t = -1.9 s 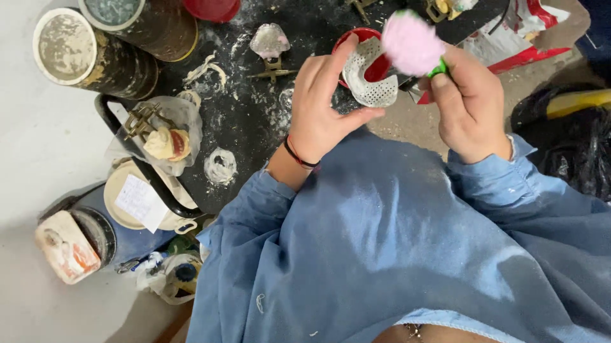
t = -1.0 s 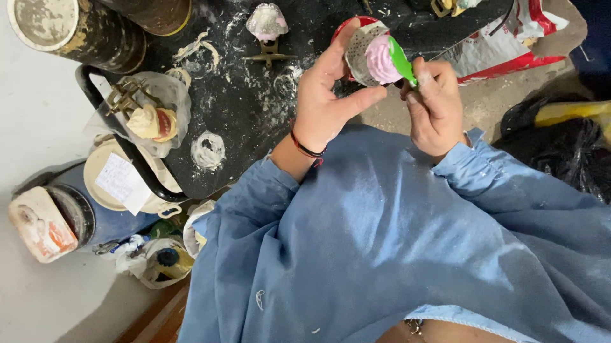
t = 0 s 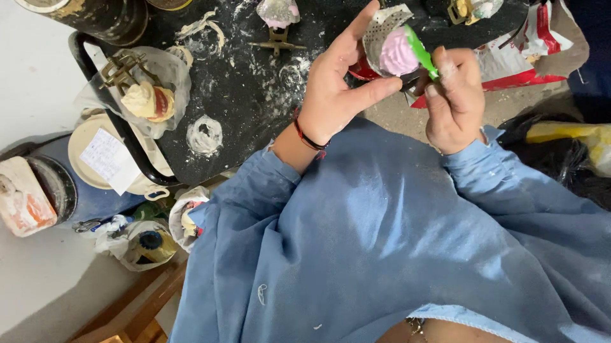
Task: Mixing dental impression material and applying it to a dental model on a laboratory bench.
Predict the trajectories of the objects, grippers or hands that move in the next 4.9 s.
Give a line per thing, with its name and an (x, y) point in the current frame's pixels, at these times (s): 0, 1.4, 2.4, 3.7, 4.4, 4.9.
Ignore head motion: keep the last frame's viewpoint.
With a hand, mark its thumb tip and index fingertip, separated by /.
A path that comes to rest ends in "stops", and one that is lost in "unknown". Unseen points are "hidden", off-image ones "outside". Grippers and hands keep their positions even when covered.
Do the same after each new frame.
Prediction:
perforated metal impression tray: (390, 43) (387, 77) (376, 56) (351, 33) (352, 32) (342, 35)
green plastic spatula: (422, 53) (407, 35) (458, 19) (429, 56) (437, 52) (416, 70)
left hand: (400, 84)/(373, 6) (394, 107)/(378, 18) (378, 108)/(361, 21) (371, 70)/(328, 7) (372, 63)/(336, 10) (361, 66)/(321, 6)
right hand: (431, 85)/(437, 54) (462, 33)/(438, 19) (489, 25)/(479, 13) (447, 53)/(452, 38) (461, 51)/(448, 43) (452, 77)/(439, 59)

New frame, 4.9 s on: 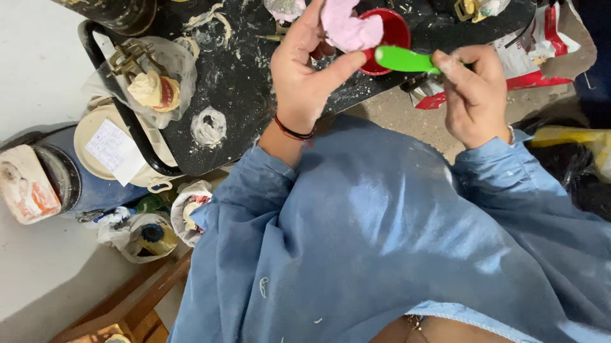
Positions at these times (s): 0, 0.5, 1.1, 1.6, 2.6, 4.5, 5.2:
perforated metal impression tray: (347, 25) (378, 24) (349, 21) (366, 20) (393, 68) (608, 75) (610, 86)
green plastic spatula: (420, 62) (421, 35) (433, 38) (403, 48) (383, 37) stops
left hand: (365, 56)/outside (392, 59)/outside (362, 48)/outside (381, 50)/outside (394, 119)/(383, 23) outside outside
right hand: (456, 71)/(443, 52) (422, 75)/(440, 41) (430, 72)/(439, 38) (394, 85)/(418, 38) (400, 133)/outside outside outside

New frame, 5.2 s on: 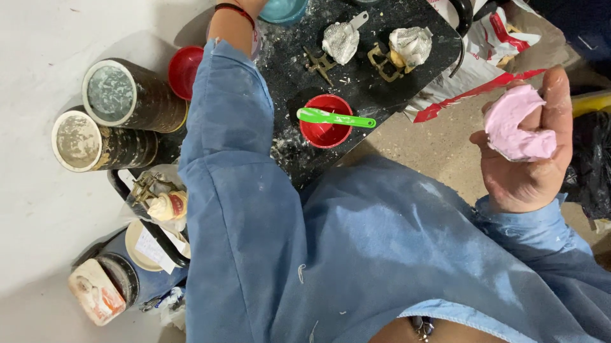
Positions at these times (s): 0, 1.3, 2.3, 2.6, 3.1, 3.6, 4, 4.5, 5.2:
perforated metal impression tray: (516, 126) (497, 120) (304, 145) (308, 140) (309, 139) (289, 159) (295, 152) (298, 152) (321, 162)
brass articulator with yellow dental model: hidden hidden (262, 162) (263, 164) (268, 162) (257, 165) (257, 175) (262, 171) (297, 186)
left hand: (228, 27)/(227, 18) (217, 1)/outside (245, 167)/(252, 140) (249, 168)/(250, 142) (256, 167)/(261, 141) (231, 168)/(246, 161) (246, 180)/(252, 166) (253, 174)/(253, 151) (241, 195)/(281, 123)
right hand: (537, 163)/(556, 74) (527, 135)/(520, 78) (325, 176)/(282, 128) (325, 175)/(290, 122) (327, 174)/(294, 122) (331, 162)/(320, 118) (317, 155)/(314, 129) (315, 155)/(313, 128) (326, 198)/(367, 166)

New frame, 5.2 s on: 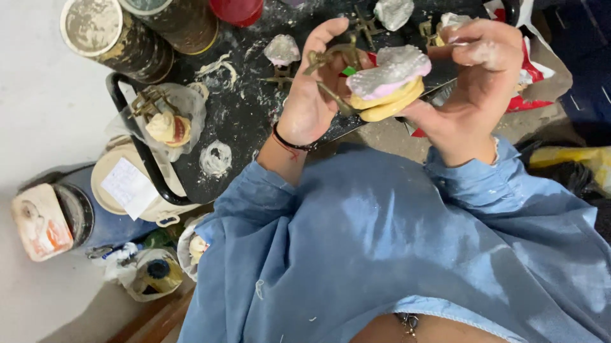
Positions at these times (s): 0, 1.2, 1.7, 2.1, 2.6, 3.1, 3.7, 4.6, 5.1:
perforated metal impression tray: (391, 71) (391, 52) (369, 59) (382, 62) (396, 32) (394, 23) (386, 35) (326, 120) (337, 124)
brass articulator with yellow dental model: (363, 88) (360, 73) (352, 80) (361, 84) (361, 66) (355, 56) (355, 60) (315, 74) (322, 76)
left hand: (302, 80)/(354, 28) (343, 73)/(325, 54) (317, 66)/(325, 50) (329, 67)/(335, 58) (340, 71)/(329, 58) (358, 69)/(324, 54) (384, 99)/(338, 24) (266, 63)/outside (275, 72)/(329, 2)
right hand: (392, 104)/(465, 59) (367, 146)/(468, 60) (419, 97)/(512, 9) (398, 156)/(488, 73) (403, 137)/(482, 56) (374, 133)/(442, 62) (552, 73)/(541, 3) (503, 129)/(427, 62) (415, 214)/(408, 108)

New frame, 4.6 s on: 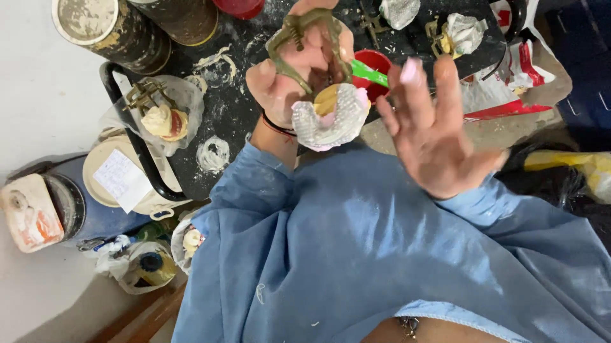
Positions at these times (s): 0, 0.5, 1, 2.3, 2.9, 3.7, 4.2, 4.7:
perforated metal impression tray: (329, 122) (341, 127) (344, 150) (368, 132) (377, 128) (365, 146) (364, 131) (391, 103)
brass articulator with yellow dental model: (320, 74) (328, 77) (340, 97) (369, 103) (378, 105) (373, 100) (360, 91) (365, 89)
left hand: (270, 61)/outside (280, 72)/(338, 0) (306, 89)/(383, 33) (374, 128)/(422, 75) (374, 131)/(428, 79) (383, 127)/(429, 68) (372, 103)/(411, 53) (390, 127)/(390, 37)
right hand: (511, 139)/(435, 66) (418, 221)/(416, 115) (477, 139)/(410, 67) (468, 181)/(480, 84) (478, 104)/(439, 20) (413, 190)/(398, 123) (507, 148)/(492, 41) (520, 152)/(542, 73)

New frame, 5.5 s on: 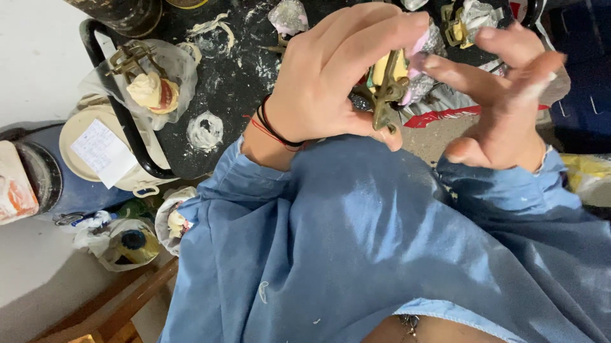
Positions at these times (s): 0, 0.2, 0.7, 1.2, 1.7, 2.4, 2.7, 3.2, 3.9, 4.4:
perforated metal impression tray: (422, 59) (423, 63) (421, 52) (415, 41) (406, 38) (404, 37) (404, 35) (415, 33) (412, 38) (411, 31)
brass articulator with yellow dental model: (388, 78) (387, 76) (386, 74) (386, 66) (380, 68) (377, 67) (370, 59) (366, 53) (364, 49) (356, 47)
left hand: (401, 153)/(416, 27) (396, 159)/(413, 19) (397, 145)/(413, 28) (436, 127)/(399, 8) (428, 130)/(392, 13) (426, 122)/(387, 12) (420, 121)/(373, 10) (410, 107)/(336, 6) (364, 52)/outside (367, 54)/(330, 1)
right hand: (454, 158)/(556, 55) (429, 161)/(411, 60) (486, 162)/(453, 76) (491, 174)/(468, 74) (478, 128)/outside (456, 138)/(405, 64) (431, 156)/(493, 98) (417, 164)/(476, 85) (534, 168)/(576, 51) (393, 168)/(394, 52)

